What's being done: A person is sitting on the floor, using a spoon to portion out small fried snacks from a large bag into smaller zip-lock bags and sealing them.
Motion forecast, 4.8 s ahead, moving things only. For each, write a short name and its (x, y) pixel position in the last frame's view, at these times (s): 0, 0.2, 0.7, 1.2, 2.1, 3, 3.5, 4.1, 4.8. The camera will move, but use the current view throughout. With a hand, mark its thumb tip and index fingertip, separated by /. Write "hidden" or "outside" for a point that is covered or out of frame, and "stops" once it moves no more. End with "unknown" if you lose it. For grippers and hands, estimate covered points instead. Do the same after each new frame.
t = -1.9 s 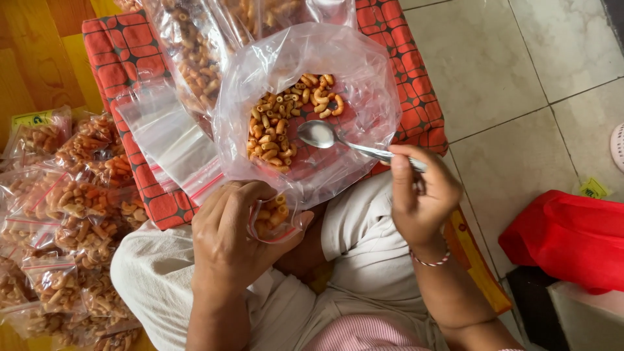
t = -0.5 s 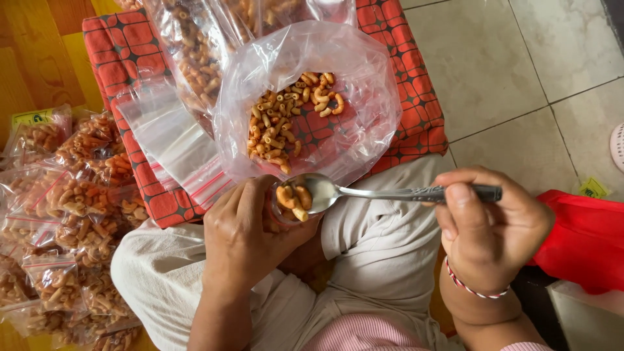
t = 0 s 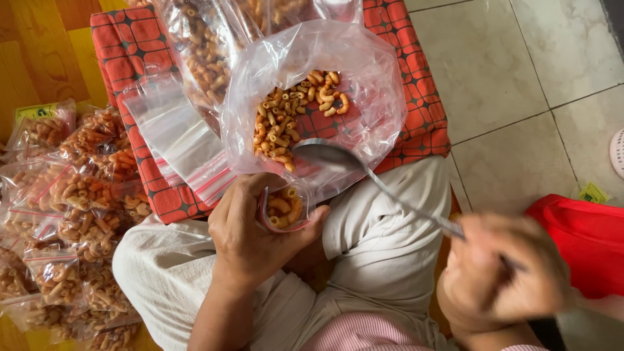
metal spoon: (395, 197) (355, 151) (342, 137) stops
small zip-lock snack bag: (285, 208) (289, 212) (313, 210) (326, 212) (343, 225) (357, 234) (361, 236) (343, 252) (37, 286)
left hand: (322, 207)/(278, 183) (326, 206)/(278, 182) (346, 240)/(311, 179) (323, 217)/(320, 188) (339, 226)/(334, 211) (348, 229)/(345, 220) (350, 233)/(349, 223) (332, 253)/(334, 239) (77, 216)/(52, 213)
right hand: (469, 231)/(473, 225) (390, 156)/(391, 148) (344, 215)/(342, 207) (350, 206)/(348, 200) (358, 227)/(353, 209) (367, 226)/(370, 225) (363, 228)/(365, 227) (357, 245)/(356, 238) (335, 237)/(345, 240)

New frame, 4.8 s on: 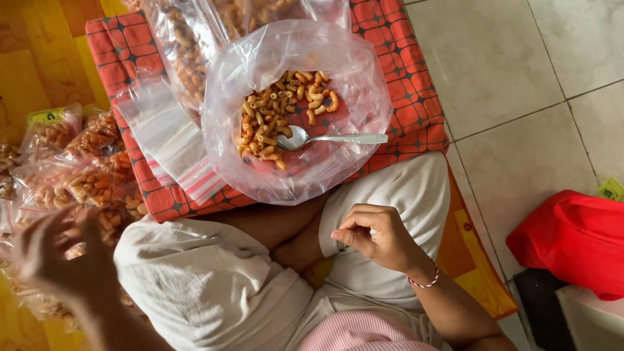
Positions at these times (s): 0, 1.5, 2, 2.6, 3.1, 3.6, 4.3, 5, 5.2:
metal spoon: (331, 138) (331, 138) (331, 138) (331, 138) (331, 138) (335, 143) (339, 150) (392, 177) (385, 201)
small zip-lock snack bag: (54, 278) (97, 275) stops
small zip-lock snack bag: hidden (325, 185) (317, 190) (329, 209) (331, 240) (227, 248) (253, 219) (272, 203) (290, 210)
left hand: (91, 213)/(68, 211) (307, 174)/(320, 174) (324, 177)/(320, 172) (325, 217)/(332, 201) (335, 261)/(334, 209) (267, 254)/(234, 209) (277, 228)/(255, 189) (289, 209)/(261, 172) (307, 223)/(281, 178)
right hand: (332, 238)/(342, 241) (331, 168)/(344, 163) (328, 158)/(336, 165) (355, 209)/(356, 210) (348, 257)/(348, 243) (363, 156)/(365, 138) (356, 164)/(360, 152) (465, 182)/(461, 166) (438, 208)/(435, 190)

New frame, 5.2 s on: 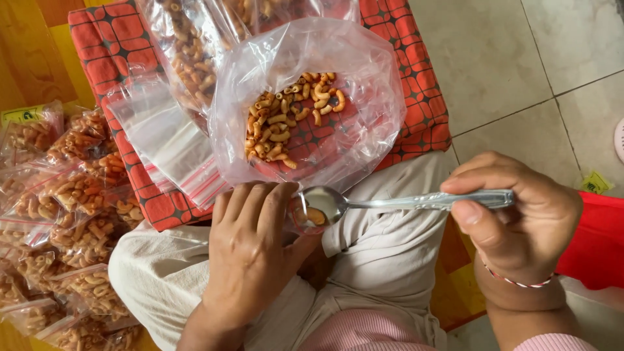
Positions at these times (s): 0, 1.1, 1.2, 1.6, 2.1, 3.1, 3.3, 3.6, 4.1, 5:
metal spoon: (400, 204) (338, 151) (339, 150) (349, 156) (340, 155) (357, 241) (399, 236) (370, 135) (350, 147) (353, 255)
small zip-lock snack bag: (304, 216) (256, 226) (264, 225) (266, 224) (247, 223) (308, 214) (299, 213) (237, 219) (234, 214) (313, 213)
left hand: (321, 228)/(295, 183) (284, 237)/(247, 186) (291, 238)/(257, 187) (291, 234)/(258, 183) (273, 235)/(237, 184) (326, 218)/(297, 168) (313, 219)/(283, 173) (283, 232)/(222, 174) (272, 220)/(217, 169) (325, 225)/(303, 171)
right hand: (460, 212)/(456, 194) (370, 166)/(369, 153) (374, 166)/(372, 153) (395, 167)/(391, 156) (371, 167)/(370, 154) (412, 271)/(405, 263) (480, 277)/(498, 276) (397, 155)/(400, 145) (382, 160)/(383, 149) (415, 292)/(392, 284)

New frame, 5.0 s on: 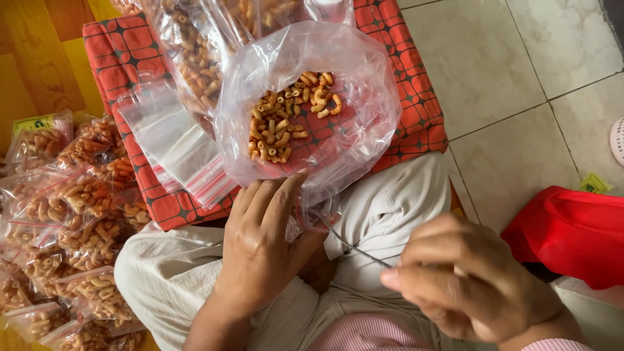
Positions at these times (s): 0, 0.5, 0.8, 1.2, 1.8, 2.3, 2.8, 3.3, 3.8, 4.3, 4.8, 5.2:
metal spoon: (353, 248) (360, 137) (345, 153) (342, 158) (367, 159) (380, 227) (390, 173) (330, 153) (346, 155) (405, 192) (366, 240) (356, 144)
small zip-lock snack bag: (313, 212) (230, 210) (229, 209) (234, 207) (255, 215) (304, 218) (259, 212) (224, 210) (247, 210) (299, 207) (295, 211) (235, 207)
left hand: (326, 224)/(302, 171) (254, 221)/(219, 168) (252, 222)/(217, 167) (258, 212)/(221, 166) (282, 215)/(247, 175) (319, 224)/(294, 176) (284, 220)/(245, 172) (251, 216)/(209, 170) (272, 215)/(232, 170) (317, 216)/(285, 168) (309, 215)/(278, 167) (263, 213)/(219, 167)
right hand: (416, 285)/(393, 277) (390, 155)/(389, 143) (372, 166)/(370, 154) (370, 169)/(368, 155) (427, 162)/(420, 151) (430, 238)/(428, 228) (453, 205)/(452, 196) (356, 165)/(357, 151) (390, 159)/(385, 150) (478, 191)/(468, 182) (439, 284)/(438, 283) (390, 161)/(390, 150)

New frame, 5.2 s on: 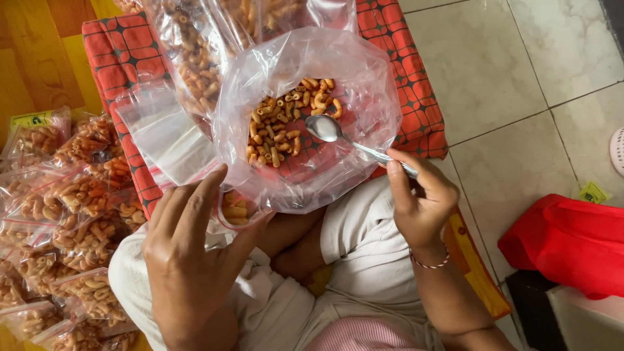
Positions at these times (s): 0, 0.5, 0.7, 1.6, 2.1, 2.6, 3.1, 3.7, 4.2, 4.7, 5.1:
metal spoon: (360, 147) (340, 167) (344, 167) (374, 228) (373, 157) (333, 166) (371, 163) (355, 233) (356, 146) (328, 162) (339, 162)
small zip-lock snack bag: (238, 208) (236, 204) (240, 205) (307, 211) (248, 208) (222, 204) (255, 204) (294, 199) (254, 197) (237, 195) (241, 195)
left hand: (265, 214)/(223, 167) (261, 211)/(220, 164) (264, 212)/(224, 166) (325, 221)/(299, 168) (271, 216)/(227, 166) (251, 210)/(199, 163) (276, 215)/(236, 165) (315, 212)/(279, 159) (280, 207)/(237, 157) (265, 204)/(216, 155) (267, 205)/(220, 156)
right hand: (393, 165)/(393, 154) (371, 174)/(370, 161) (378, 170)/(374, 160) (422, 237)/(419, 230) (420, 175)/(418, 163) (368, 171)/(364, 161) (430, 159)/(425, 151) (419, 277)/(423, 269) (393, 156)/(390, 145) (362, 168)/(359, 157) (384, 162)/(378, 155)

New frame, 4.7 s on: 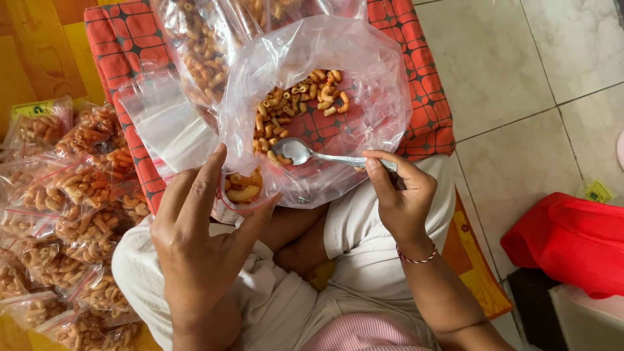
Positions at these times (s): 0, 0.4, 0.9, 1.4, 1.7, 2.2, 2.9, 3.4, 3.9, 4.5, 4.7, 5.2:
metal spoon: (334, 158) (346, 158) (395, 198) (373, 151) (340, 147) (343, 148) (368, 213) (387, 209) (359, 161) (348, 138) stops
small zip-lock snack bag: (243, 189) (247, 189) (300, 195) (275, 191) (218, 186) (227, 184) (298, 186) (288, 198) (308, 194) (342, 157) (334, 161) (333, 157)
left hand: (271, 199)/(222, 148) (273, 200)/(226, 149) (317, 205)/(284, 152) (300, 201)/(253, 145) (256, 193)/(191, 144) (258, 194)/(203, 144) (313, 205)/(280, 146) (313, 207)/(273, 155) (338, 198)/(297, 163) (357, 177)/(334, 119) (340, 161)/(331, 161) (331, 146)/(325, 157)
right hand: (369, 165)/(366, 154) (392, 159)/(386, 151) (470, 213)/(462, 199) (417, 167)/(415, 154) (368, 159)/(368, 144) (385, 153)/(381, 145) (447, 270)/(450, 258) (484, 260)/(483, 252) (385, 172)/(396, 156) (366, 158)/(365, 124) (360, 163)/(367, 141) (354, 158)/(350, 140)

